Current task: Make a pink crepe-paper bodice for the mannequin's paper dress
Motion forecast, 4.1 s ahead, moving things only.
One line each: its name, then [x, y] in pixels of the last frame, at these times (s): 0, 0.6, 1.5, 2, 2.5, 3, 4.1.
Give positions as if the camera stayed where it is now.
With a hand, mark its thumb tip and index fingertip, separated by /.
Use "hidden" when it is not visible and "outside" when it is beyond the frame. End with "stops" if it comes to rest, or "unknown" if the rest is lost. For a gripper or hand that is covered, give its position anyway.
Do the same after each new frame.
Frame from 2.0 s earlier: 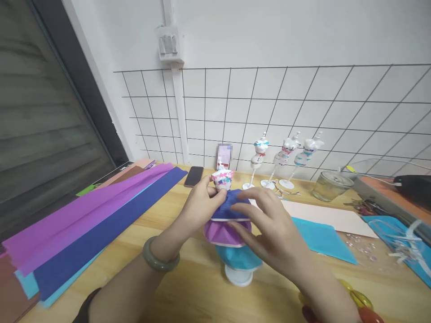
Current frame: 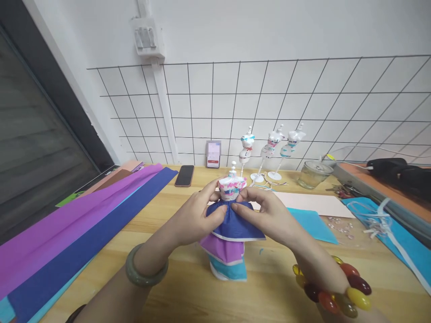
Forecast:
mini mannequin in tiered paper dress: [230, 226] [227, 226] [224, 224] [225, 224] [224, 221] [220, 227] [221, 239]
yellow and black thread snips: hidden hidden outside outside outside [268, 292] [275, 292]
left hand: [229, 207]/[239, 184] [229, 203]/[232, 182] [227, 200]/[226, 191] [226, 199]/[223, 190] [226, 200]/[222, 191] [219, 199]/[218, 193] [219, 207]/[222, 198]
right hand: [234, 204]/[238, 211] [231, 204]/[236, 211] [359, 263]/[350, 259] outside [357, 316]/[334, 303] [262, 268]/[248, 288] [257, 246]/[242, 275]

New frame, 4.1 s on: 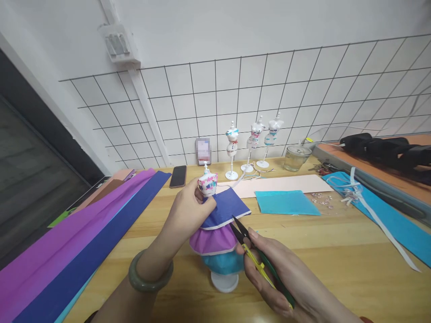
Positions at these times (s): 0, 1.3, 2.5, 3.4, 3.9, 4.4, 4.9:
yellow and black thread snips: [259, 258] [251, 248] [254, 250] [253, 245] [254, 244] [252, 245] [255, 249]
left hand: [211, 199]/[212, 191] [211, 199]/[214, 187] [213, 202]/[216, 183] stops
right hand: [245, 226]/[235, 253] [242, 225]/[235, 248] [242, 227]/[232, 246] [241, 218]/[243, 260] [246, 219]/[246, 260] [238, 220]/[242, 253] [245, 225]/[233, 248]

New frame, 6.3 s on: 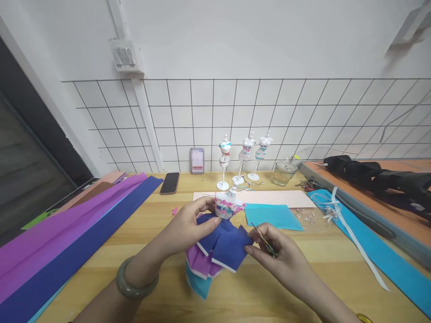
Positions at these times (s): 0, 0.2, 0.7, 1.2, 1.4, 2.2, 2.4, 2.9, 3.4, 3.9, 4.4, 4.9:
mini mannequin in tiered paper dress: [212, 242] [204, 247] [212, 256] [232, 258] [236, 259] [239, 266] [240, 268] [244, 270] [250, 274] [248, 271] [214, 249] [200, 229]
yellow and black thread snips: [267, 244] [289, 258] [266, 262] [292, 269] [293, 259] [286, 246] [290, 248] [285, 249] [289, 248] [286, 247] [270, 291] [273, 312]
navy crepe-paper piece with white edge: [232, 247] [241, 253] [246, 295] [262, 302] [267, 305] [280, 303] [283, 306] [283, 308] [286, 312] [288, 313] outside outside
left hand: [221, 218]/[227, 202] [221, 223]/[230, 214] [236, 241]/[248, 239] [252, 241]/[252, 247] [255, 241]/[255, 247] [269, 245]/[264, 250] [270, 247]/[268, 250] [271, 246]/[268, 251] [278, 248]/[273, 255] [277, 250]/[274, 255] [238, 230]/[238, 234] [213, 207]/[214, 193]
right hand: [248, 245]/[257, 247] [266, 263]/[275, 267] [266, 271]/[264, 281] [299, 278]/[285, 269] [295, 265]/[310, 275] [281, 252]/[296, 256] [283, 255]/[302, 260] [280, 256]/[305, 257] [291, 245]/[280, 231] [288, 244]/[279, 234] outside/[268, 294] [279, 318]/[272, 316]

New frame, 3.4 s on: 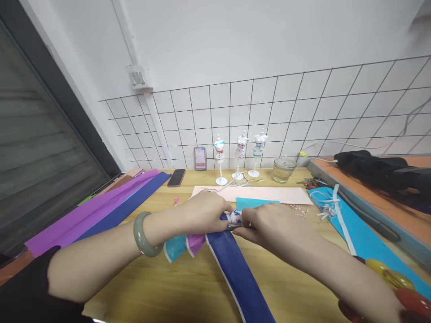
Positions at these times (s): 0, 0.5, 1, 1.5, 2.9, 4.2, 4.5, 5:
mini mannequin in tiered paper dress: [202, 237] [202, 236] [188, 223] [181, 209] [208, 205] [210, 194] [213, 196] [224, 201]
yellow and black thread snips: [241, 226] [240, 225] [234, 263] [236, 279] hidden hidden [259, 214] [259, 214]
navy crepe-paper piece with white edge: [239, 276] [242, 278] [204, 314] [210, 280] [238, 182] stops
left hand: [228, 223]/[224, 228] [228, 225]/[226, 229] [208, 211]/[210, 215] [193, 194]/[198, 184] [212, 188]/[217, 177] [213, 191]/[216, 177] [221, 199]/[221, 180] [210, 197]/[221, 188]
right hand: [240, 222]/[238, 213] [238, 222]/[237, 216] [233, 291]/[230, 264] [236, 282]/[231, 280] [210, 187]/[210, 190] [218, 184]/[224, 169] [224, 178]/[224, 171] [241, 167]/[236, 169]

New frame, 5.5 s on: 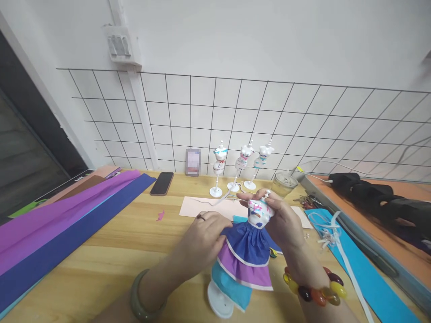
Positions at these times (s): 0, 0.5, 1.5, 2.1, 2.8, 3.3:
mini mannequin in tiered paper dress: [244, 251] [248, 249] [222, 247] [225, 236] [226, 237] [228, 233]
left hand: [223, 235]/[235, 231] [223, 234]/[236, 236] [223, 219]/[227, 211] [225, 224]/[232, 214] [223, 225]/[229, 219] [222, 223]/[229, 216]
right hand: [264, 198]/[258, 200] [271, 195]/[267, 198] [230, 221]/[219, 211] stops

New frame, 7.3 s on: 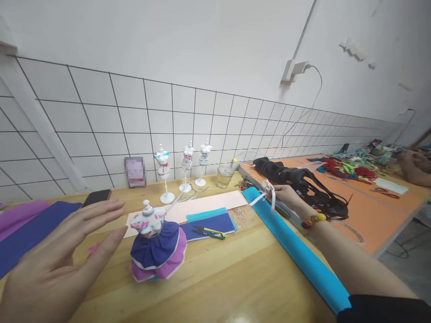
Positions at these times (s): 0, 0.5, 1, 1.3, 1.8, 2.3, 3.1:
bunch of white tape backing strips: hidden [250, 193] [245, 264] [246, 260] [248, 260] [229, 258] [232, 298]

